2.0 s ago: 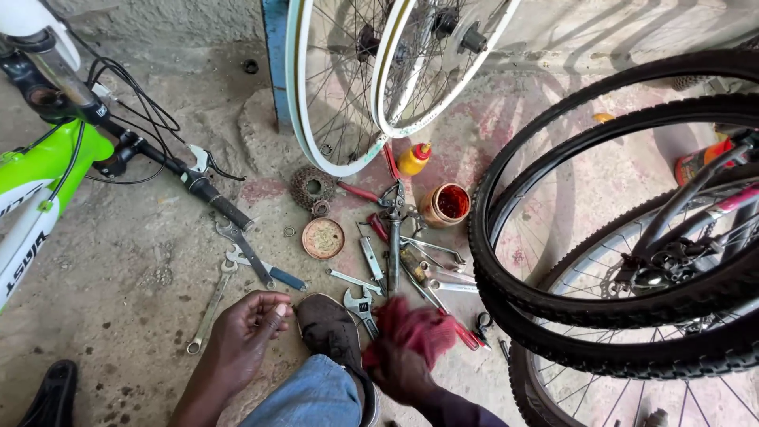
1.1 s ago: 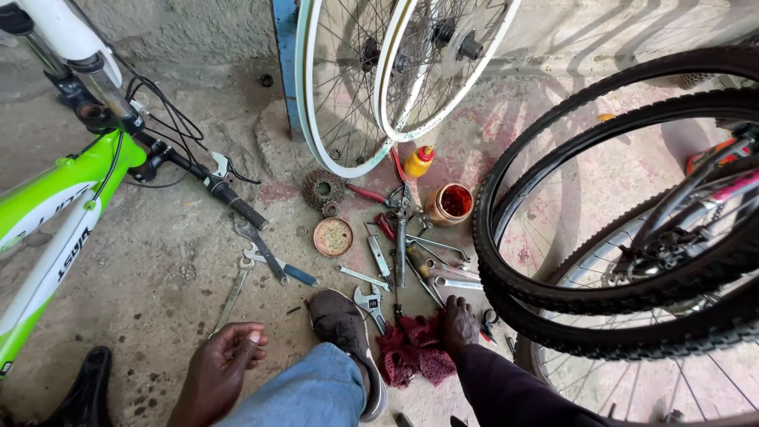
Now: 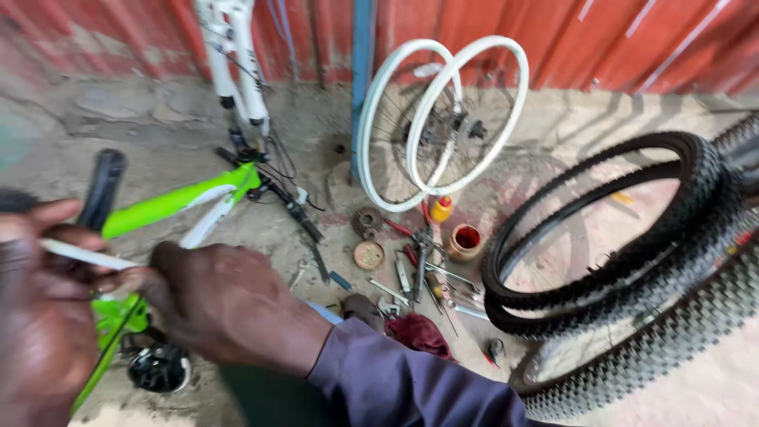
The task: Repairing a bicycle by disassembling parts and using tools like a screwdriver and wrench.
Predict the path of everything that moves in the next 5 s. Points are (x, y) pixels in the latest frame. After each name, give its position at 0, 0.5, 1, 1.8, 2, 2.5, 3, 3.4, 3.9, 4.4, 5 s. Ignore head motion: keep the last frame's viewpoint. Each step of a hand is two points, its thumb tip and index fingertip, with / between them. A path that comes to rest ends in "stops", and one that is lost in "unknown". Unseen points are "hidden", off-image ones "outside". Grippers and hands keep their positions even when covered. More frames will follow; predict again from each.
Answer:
red-handled screwdriver: (104, 260) (22, 379) (54, 293) outside outside outside outside outside outside outside outside
black bicycle crank arm with chainrings: (103, 187) (103, 187) (103, 187) (19, 216) outside outside outside outside (5, 312) (5, 314) (3, 320)
left hand: (36, 234)/(75, 218) outside (12, 379)/(28, 372) (40, 261)/outside (53, 253)/(1, 215) outside (10, 372)/outside (18, 346)/(13, 360) (28, 337)/(39, 356) (27, 337)/(49, 356) (63, 343)/(47, 356)
right hand: (134, 278)/(170, 288) (57, 392)/(90, 384) (123, 326)/(108, 324) (145, 352)/(140, 366) (142, 352)/(137, 367) (152, 334)/(145, 338) (126, 352)/(125, 364) (118, 363)/(104, 381) (61, 383)/(45, 419) (44, 387)/(25, 426) (46, 385)/(28, 424)

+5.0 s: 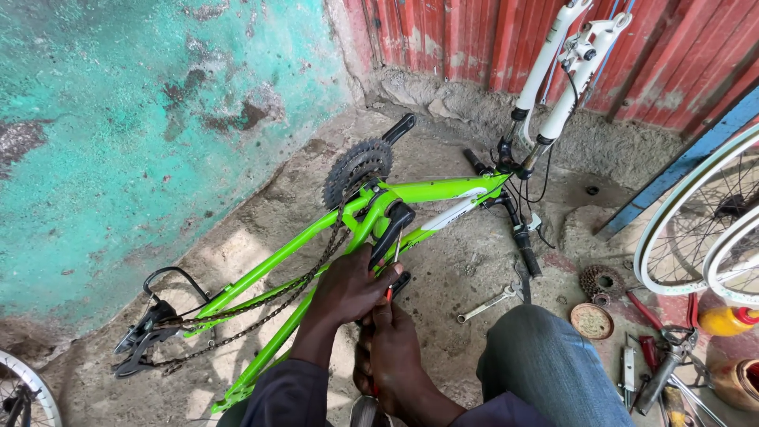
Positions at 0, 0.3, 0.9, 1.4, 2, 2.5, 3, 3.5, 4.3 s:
red-handled screwdriver: (389, 294) (391, 300) (381, 310) (376, 299) (406, 306) (510, 250) (502, 175) (507, 174) (483, 193)
black bicycle crank arm with chainrings: (387, 240) (386, 240) (386, 241) (388, 238) (382, 235) (378, 232) (376, 200) (360, 238) (359, 245)
left hand: (397, 273)/(375, 274) (400, 277)/(372, 274) (382, 263)/(376, 281) (374, 257)/(376, 281) (378, 258)/(365, 269) (358, 257)/(361, 244) (372, 217)/(375, 203) (373, 206)/(371, 211) (368, 211)/(372, 225)
right hand: (383, 299)/(364, 319) (381, 305)/(363, 311) (393, 292)/(371, 312) (391, 285)/(365, 313) (407, 322)/(408, 313) (523, 272)/(528, 242) (501, 157)/(482, 171) (508, 151)/(479, 191) (441, 190)/(449, 220)

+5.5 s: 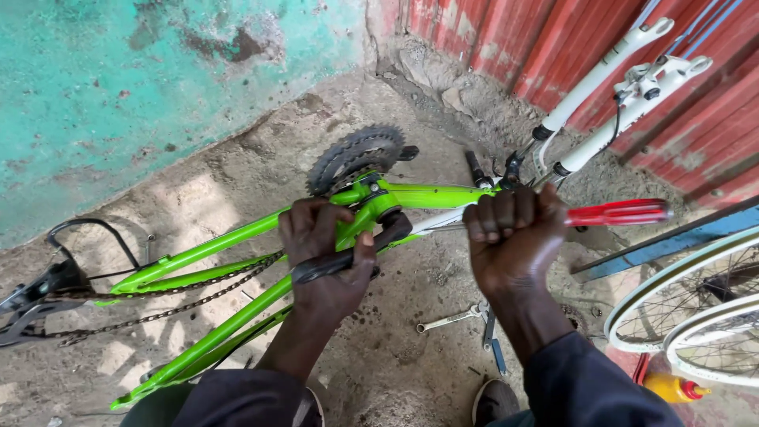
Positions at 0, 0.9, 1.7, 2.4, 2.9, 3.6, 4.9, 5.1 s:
red-handled screwdriver: (573, 217) (552, 208) (549, 213) (450, 254) (552, 224) (544, 225) (503, 189) (542, 174)
left hand: (370, 233)/(356, 229) (361, 232)/(354, 233) (357, 233)/(356, 241) (354, 240)/(350, 232) (352, 236)/(351, 248) (357, 234)/(355, 245) (375, 247)/(358, 243) (370, 247)/(347, 227)
right hand: (555, 184)/(539, 228) (521, 188)/(512, 219) (515, 192)/(507, 225) (431, 253)/(428, 270) (529, 190)/(515, 234) (522, 188)/(504, 234) (481, 195)/(469, 230) (556, 173)/(505, 191)

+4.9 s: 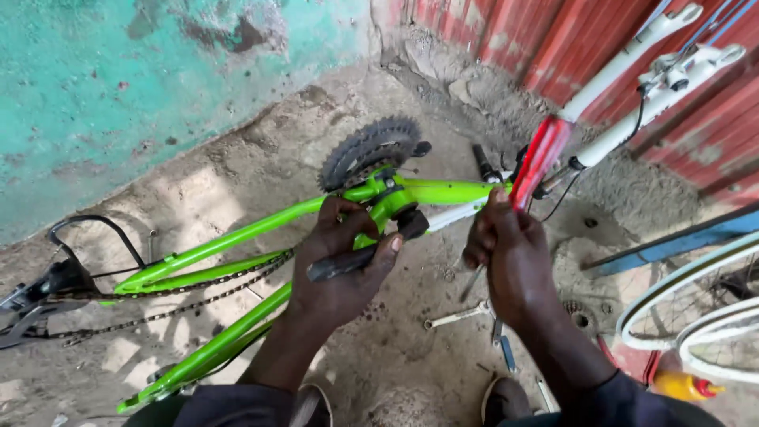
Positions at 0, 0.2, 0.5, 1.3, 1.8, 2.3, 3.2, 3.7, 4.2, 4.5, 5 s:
red cloth rag: hidden hidden hidden outside outside (630, 415) outside stops
red-handled screwdriver: (525, 186) (566, 169) (716, 158) outside outside outside outside stops
black bicycle crank arm with chainrings: (359, 256) (361, 249) (361, 241) hidden hidden hidden hidden (465, 241) (465, 241) hidden hidden
left hand: (393, 247)/(375, 243) (389, 247)/(364, 226) (353, 236)/(340, 205) outside outside outside/(649, 422) outside outside (725, 330)/(706, 321) (557, 340)/(552, 343) (495, 382)/(490, 383)
right hand: (503, 193)/(490, 229) (586, 170)/(529, 188) outside/(684, 129) outside outside outside outside outside (614, 400)/(600, 399) (590, 357)/(586, 352) (577, 355)/(573, 362)

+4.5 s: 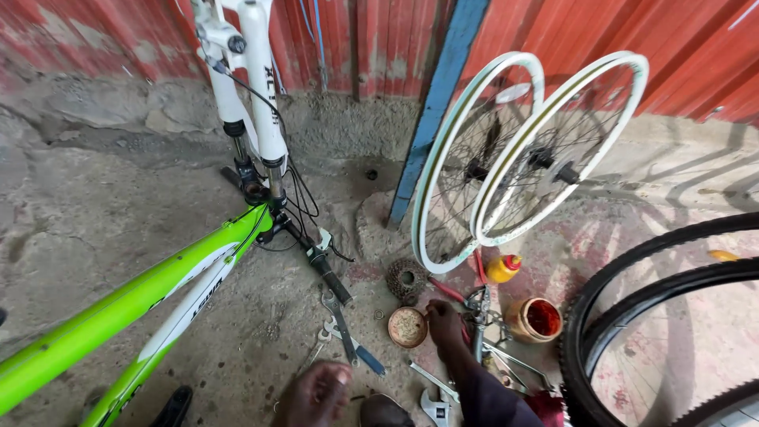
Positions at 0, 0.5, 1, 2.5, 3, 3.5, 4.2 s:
white bicycle wheel: (555, 160) (555, 160) (555, 160) (555, 160) (555, 160) (555, 160) (601, 161)
metal quick-release skewer: (519, 363) (519, 363) (519, 363) (519, 363) (519, 363) (538, 314) (567, 160)
left hand: (345, 379)/(349, 380) (368, 411)/(367, 414) (366, 409)/(366, 409) unknown
right hand: (430, 311)/(428, 306) (422, 317)/(425, 323) (396, 305)/(413, 294) (397, 278)/(402, 282) (416, 283)/(411, 285) (479, 311)/(469, 319) (610, 134)/(626, 140)

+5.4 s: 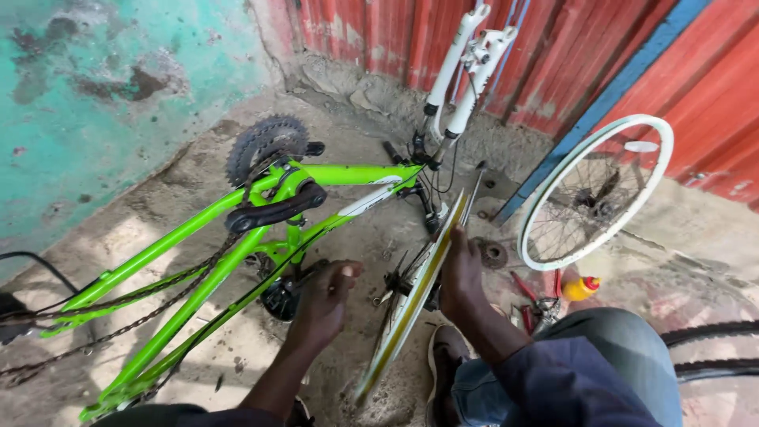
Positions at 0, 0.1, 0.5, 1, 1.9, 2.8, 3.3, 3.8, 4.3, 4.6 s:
white bicycle wheel: (415, 291) (413, 293) (397, 300) (385, 300) (385, 300) (383, 290) (380, 294) (380, 292) (372, 297) (371, 292)
metal quick-release skewer: (474, 193) (459, 200) (408, 244) (400, 267) (402, 260) (400, 261) (405, 270) (399, 265) (399, 278) (394, 280)
left hand: (347, 270)/(356, 267) (358, 267)/(368, 255) (393, 266)/(386, 246) (371, 254)/(378, 243) (373, 253)/(374, 247) (365, 259)/(367, 246) (362, 250)/(364, 272) (363, 254)/(364, 252) (364, 250)/(356, 281) (362, 246)/(351, 280)
right hand: (458, 224)/(441, 238) (447, 234)/(426, 251) (415, 275)/(413, 299) (419, 279)/(426, 301) (423, 274)/(432, 296) (423, 275)/(434, 295) (434, 275)/(435, 279) (425, 273)/(423, 274) (427, 285)/(428, 287) (413, 299)/(421, 295)

